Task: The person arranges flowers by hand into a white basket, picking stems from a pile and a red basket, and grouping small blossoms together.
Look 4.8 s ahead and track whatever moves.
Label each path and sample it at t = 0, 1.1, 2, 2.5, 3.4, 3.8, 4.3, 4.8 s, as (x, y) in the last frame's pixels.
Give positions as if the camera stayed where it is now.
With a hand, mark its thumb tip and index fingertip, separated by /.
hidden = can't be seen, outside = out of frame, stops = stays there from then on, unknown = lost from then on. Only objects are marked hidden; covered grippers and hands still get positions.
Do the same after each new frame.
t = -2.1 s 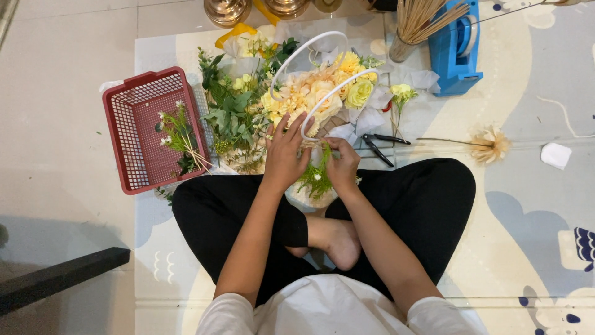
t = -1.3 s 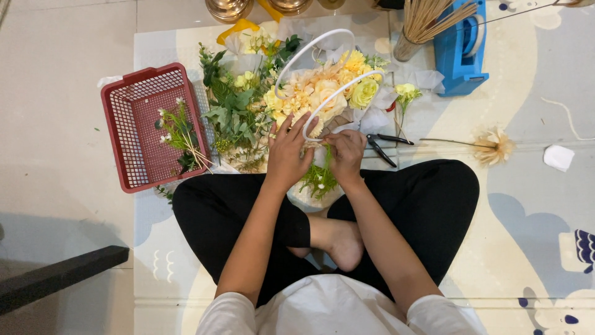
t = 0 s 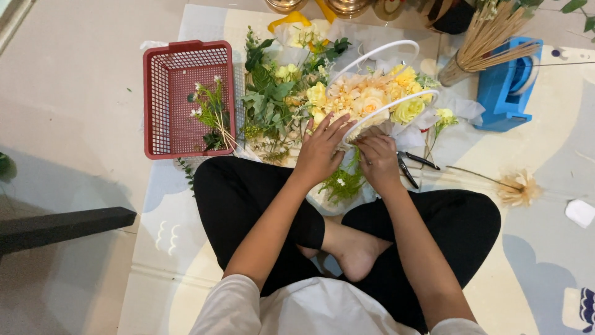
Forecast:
white flower basket with handles: (367, 102) (367, 102) (367, 102) (367, 102) (366, 109) (378, 114) (384, 118) (386, 119)
green sprig with tiny white blossoms: (351, 169) (359, 167) (350, 174) (356, 174) (365, 174) (369, 177) (375, 180) (377, 185)
small peach rose sprig: hidden (295, 99) (295, 99) (295, 99) (295, 99) (295, 99) (295, 96) (289, 82)
left hand: (342, 153)/(356, 121) (340, 148)/(354, 119) (346, 151)/(352, 123) (337, 163)/(337, 140) (293, 106)/(303, 119) (303, 102)/(313, 108) (294, 115)/(290, 109) (290, 99)/(294, 103)
right hand: (361, 149)/(357, 144) (358, 145)/(359, 144) (363, 171)/(361, 147) (359, 170)/(354, 167) (435, 132)/(414, 121) (435, 141)/(432, 130) (433, 137)/(424, 134) (430, 137)/(423, 135)

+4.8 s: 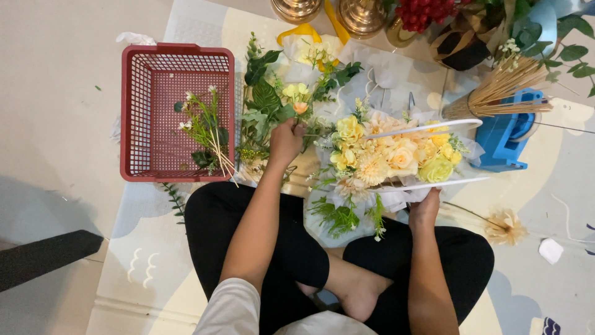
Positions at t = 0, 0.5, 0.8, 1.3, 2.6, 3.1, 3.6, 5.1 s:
small pale yellow flower stem: hidden hidden hidden (310, 116) (294, 112) (302, 126) (358, 217) (417, 228)
small peach rose sprig: (300, 108) hidden hidden hidden (317, 140) hidden hidden hidden
left hand: (301, 127)/(303, 131) (311, 144)/(320, 135) (299, 150)/(298, 132) (302, 122)/(307, 117) (306, 128)/(294, 138) (309, 126)/(307, 124) (341, 219)/(342, 218) (353, 188)/(362, 185)
right hand: (440, 181)/(429, 175) (438, 180)/(427, 174) (437, 178)/(426, 172) (436, 180)/(426, 172) (435, 177)/(426, 171) (458, 199)/(443, 183) (371, 237)/(375, 224) (391, 207)/(399, 210)

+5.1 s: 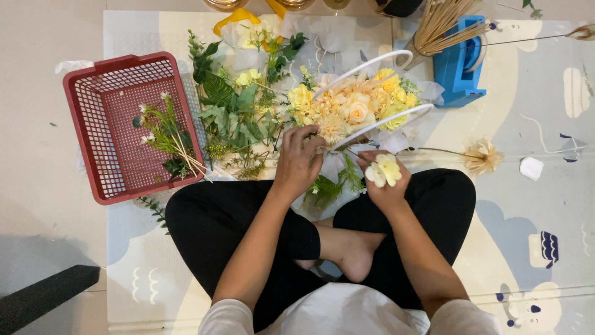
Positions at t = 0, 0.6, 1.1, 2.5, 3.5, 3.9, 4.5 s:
small pale yellow flower stem: (383, 170) (342, 179) (336, 173) (332, 163) (326, 171) (332, 173) (335, 166)
left hand: (317, 151)/(324, 144) (325, 154)/(324, 147) (324, 162)/(317, 143) (313, 154)/(316, 141) stops
right hand: (355, 158)/(362, 158) (332, 161)/(337, 164) (329, 156)/(332, 160) (331, 158)/(335, 161) (322, 156)/(327, 156) (329, 157)/(334, 158) (331, 155)/(336, 158)

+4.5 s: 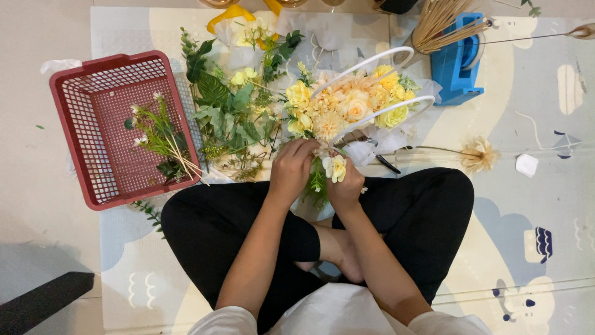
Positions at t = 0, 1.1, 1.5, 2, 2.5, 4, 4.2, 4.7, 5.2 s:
small pale yellow flower stem: (335, 167) (334, 160) (328, 159) (326, 157) (326, 159) (332, 152) (334, 154) stops
left hand: (310, 153)/(318, 147) (311, 150)/(318, 143) (310, 150)/(317, 142) (310, 150)/(316, 141) (309, 150)/(315, 141) (301, 158)/(314, 158) (311, 170)/(316, 177) (253, 141)/(255, 131) (263, 100)/(254, 92)
right hand: (331, 157)/(336, 160) (332, 154)/(334, 153) (328, 155)/(329, 151) (328, 155)/(328, 151) (327, 161)/(331, 159) (331, 172)/(335, 163) (333, 175)/(336, 165) (403, 168)/(402, 162) (393, 158)/(392, 153)

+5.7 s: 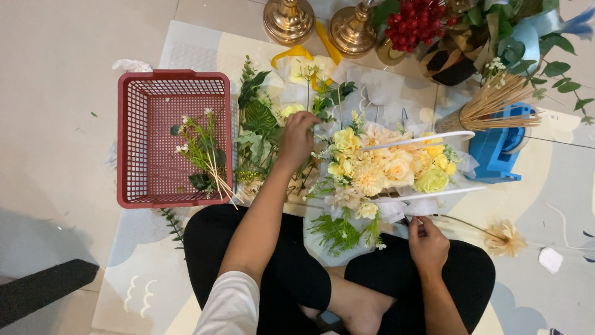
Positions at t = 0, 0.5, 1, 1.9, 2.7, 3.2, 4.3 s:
white flower basket with handles: (392, 167) (392, 167) (390, 163) (367, 167) stops
small pale yellow flower stem: (366, 209) (366, 209) (361, 207) (329, 198) stops
pale yellow blossom cluster on long stem: (310, 71) (319, 64) (311, 57) (213, 144) (352, 266) (413, 242) hidden
cream pompom flower stem: hidden hidden hidden (439, 194) (482, 205) (451, 232) (419, 238)
left hand: (307, 134)/(320, 121) (305, 111)/(307, 105) (301, 122)/(304, 118) (264, 188)/(265, 189) (338, 259)/(350, 262) (384, 258)/(389, 247) (371, 250)/(372, 245)
right hand: (416, 220)/(417, 218) (413, 218)/(416, 217) (419, 206)/(424, 199) (447, 185)/(452, 191) (471, 206)/(487, 201) (443, 238)/(467, 218) (414, 244)/(421, 234)

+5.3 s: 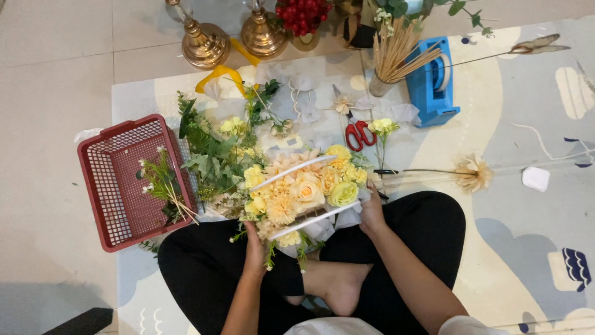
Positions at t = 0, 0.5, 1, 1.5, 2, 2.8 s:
white flower basket with handles: (305, 191) (314, 187) (321, 180) (327, 180) (328, 179) (331, 147)
green sprig with tiny white blossoms: (303, 251) (308, 250) (313, 244) (319, 245) (318, 242) (330, 208)
small pale yellow flower stem: (289, 238) (297, 234) (304, 229) (310, 229) (310, 222) (317, 191)
cream pompom flower stem: (374, 181) hidden hidden hidden hidden (427, 166)
small peach rose sprig: (282, 128) (282, 128) (282, 128) (279, 127) (260, 101) (187, 142)
left hand: (245, 220)/(264, 211) (257, 214)/(263, 211) (255, 209)/(255, 203) (253, 132)/(266, 119) (249, 116)/(249, 110) (190, 152)/(184, 150)
right hand: (355, 186)/(357, 177) (350, 191)/(354, 180) (356, 185)/(361, 175) (357, 200)/(360, 194) (340, 198)/(338, 191) (415, 166)/(412, 168)

